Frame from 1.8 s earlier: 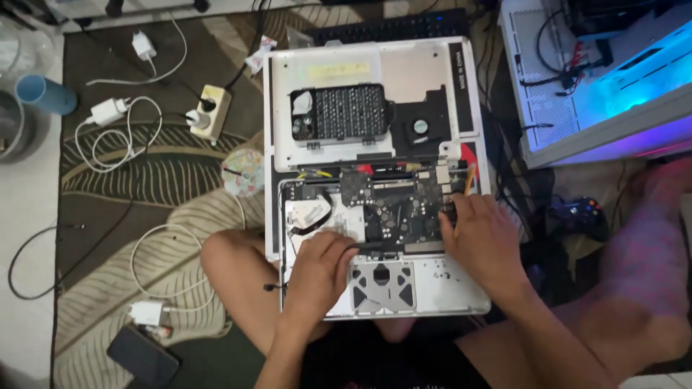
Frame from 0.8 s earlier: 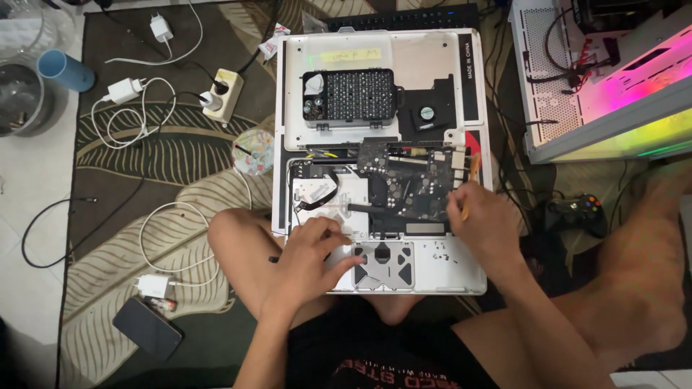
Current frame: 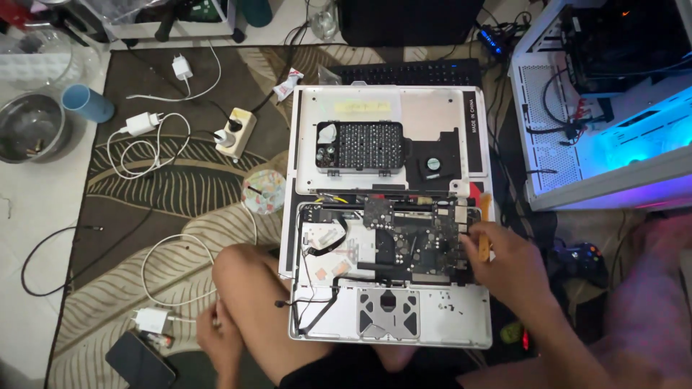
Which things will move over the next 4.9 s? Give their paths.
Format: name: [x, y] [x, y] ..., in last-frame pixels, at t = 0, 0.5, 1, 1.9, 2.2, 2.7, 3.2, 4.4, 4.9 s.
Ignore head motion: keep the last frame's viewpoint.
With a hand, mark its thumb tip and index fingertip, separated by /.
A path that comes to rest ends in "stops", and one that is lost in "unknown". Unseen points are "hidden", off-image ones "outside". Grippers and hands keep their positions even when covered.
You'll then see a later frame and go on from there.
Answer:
small orange brush: [484, 225] [447, 184] [438, 194] [450, 194] [449, 196] [423, 228] [402, 240] [419, 234] [423, 231]
left hand: [222, 306]/[220, 303] [232, 335]/[215, 343] [201, 321]/[193, 327] [388, 211]/[374, 193] [384, 210]/[375, 205] [381, 206]/[373, 206] [375, 202]/[374, 200] [383, 206]/[373, 208] [394, 219]/[371, 209]
right hand: [466, 242]/[474, 231] [430, 217]/[438, 194] [431, 221]/[433, 205] [446, 210]/[438, 198] [445, 206]/[436, 198] [418, 239]/[413, 230] [399, 251]/[393, 243] [418, 236]/[410, 242] [422, 237]/[417, 237]

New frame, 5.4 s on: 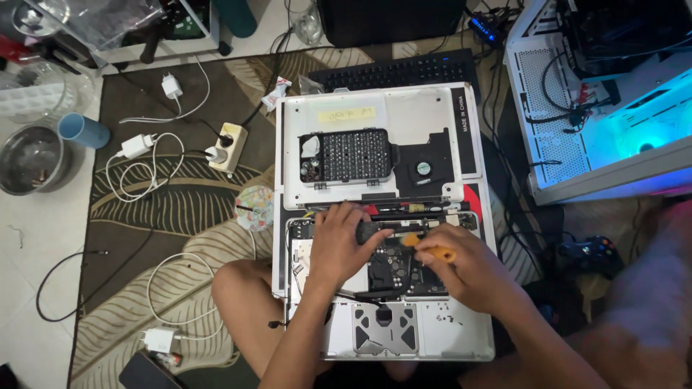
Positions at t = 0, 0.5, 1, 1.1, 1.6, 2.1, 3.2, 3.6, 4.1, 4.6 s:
small orange brush: [428, 247] [431, 247] [435, 250] [433, 246] [438, 249] [447, 239] [460, 225] [477, 218] [468, 221] [464, 229]
right hand: [426, 257]/[420, 255] [426, 259]/[424, 251] [429, 259]/[426, 257] [430, 255]/[428, 254] [430, 256]/[429, 252] [439, 240]/[440, 247] [451, 227]/[449, 236] [474, 219]/[465, 228] [464, 224]/[454, 224] [458, 232]/[454, 239]

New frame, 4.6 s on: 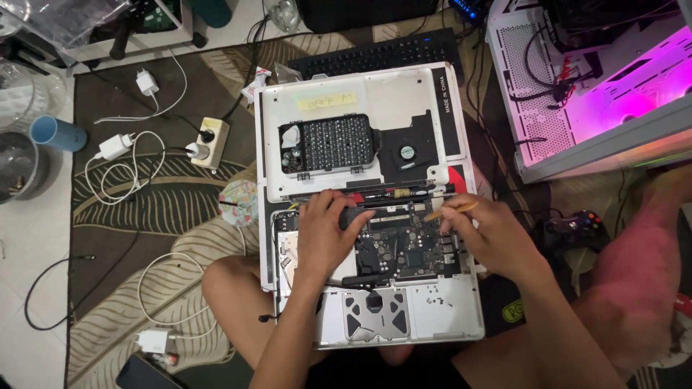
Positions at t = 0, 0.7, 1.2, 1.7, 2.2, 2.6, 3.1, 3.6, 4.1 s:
small orange brush: [450, 211] [448, 231] stops
left hand: [373, 218]/[354, 210] [372, 218]/[353, 210] [371, 218]/[352, 210] [378, 233]/[355, 209] [376, 231]/[355, 207] [377, 225]/[354, 207] [379, 254]/[359, 205] [366, 250]/[361, 204] [368, 250]/[360, 203]
right hand: [443, 214]/[440, 222] [443, 232]/[447, 244] [441, 232]/[446, 246] [439, 231]/[445, 251] [445, 231]/[444, 243] stops

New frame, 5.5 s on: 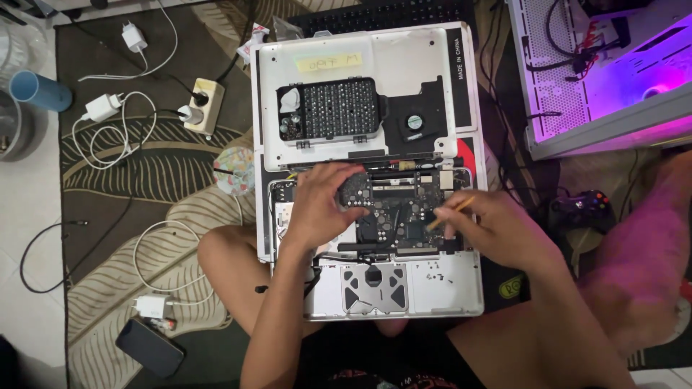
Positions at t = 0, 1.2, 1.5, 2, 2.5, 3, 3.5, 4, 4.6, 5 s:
small orange brush: [449, 213] [413, 232] [401, 235] [409, 230] [427, 226] [441, 219] [452, 202] stops
right hand: [443, 216]/[443, 228] [408, 233]/[403, 245] [401, 239]/[391, 248] [407, 235]/[401, 245] [422, 229]/[424, 242] [436, 215]/[441, 230] [447, 204]/[444, 215] [445, 204]/[443, 216] [439, 205]/[437, 216] [438, 207]/[432, 210]

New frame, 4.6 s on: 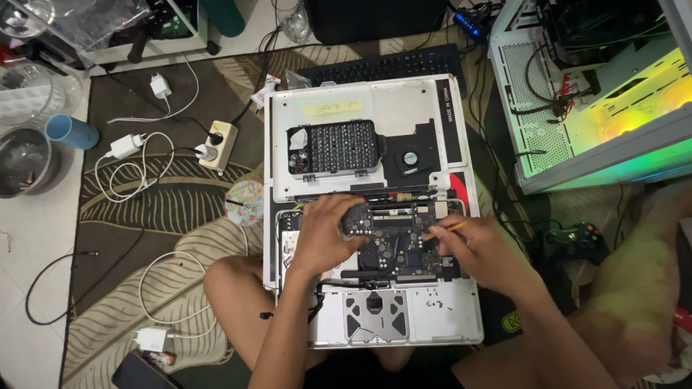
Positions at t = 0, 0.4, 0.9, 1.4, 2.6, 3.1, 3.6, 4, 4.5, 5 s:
small orange brush: [444, 230] [442, 232] [443, 228] [435, 240] [433, 246] [433, 242] [436, 232] [437, 241] [439, 235] [440, 231]
right hand: [435, 235]/[434, 245] [434, 235]/[430, 239] [436, 228]/[430, 232] [429, 241]/[426, 247] [426, 247]/[427, 259] [427, 243]/[428, 255] [427, 234]/[425, 242] [426, 243]/[434, 259] [431, 238]/[435, 252] [437, 230]/[434, 244]

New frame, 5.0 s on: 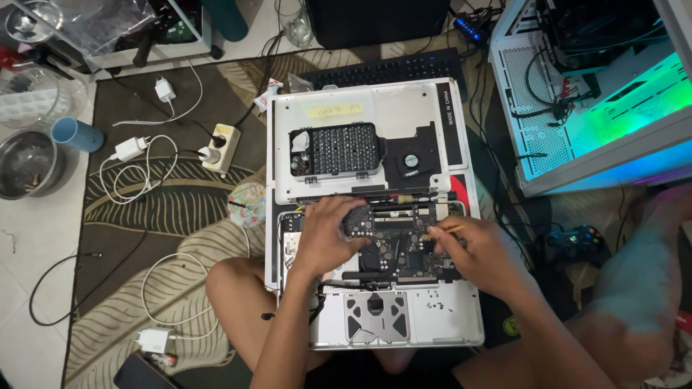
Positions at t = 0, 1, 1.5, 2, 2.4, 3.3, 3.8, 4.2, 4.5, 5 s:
small orange brush: [440, 232] [445, 227] [449, 227] [442, 240] [431, 234] [410, 249] [399, 250] [397, 248] [397, 238] [379, 229]
right hand: [437, 232]/[435, 245] [441, 227]/[443, 241] [443, 227]/[440, 238] [434, 238]/[437, 254] [425, 239]/[419, 241] [404, 256]/[397, 257] [395, 262]/[387, 256] [393, 255]/[384, 250] [393, 247]/[383, 238] [375, 238]/[365, 231]

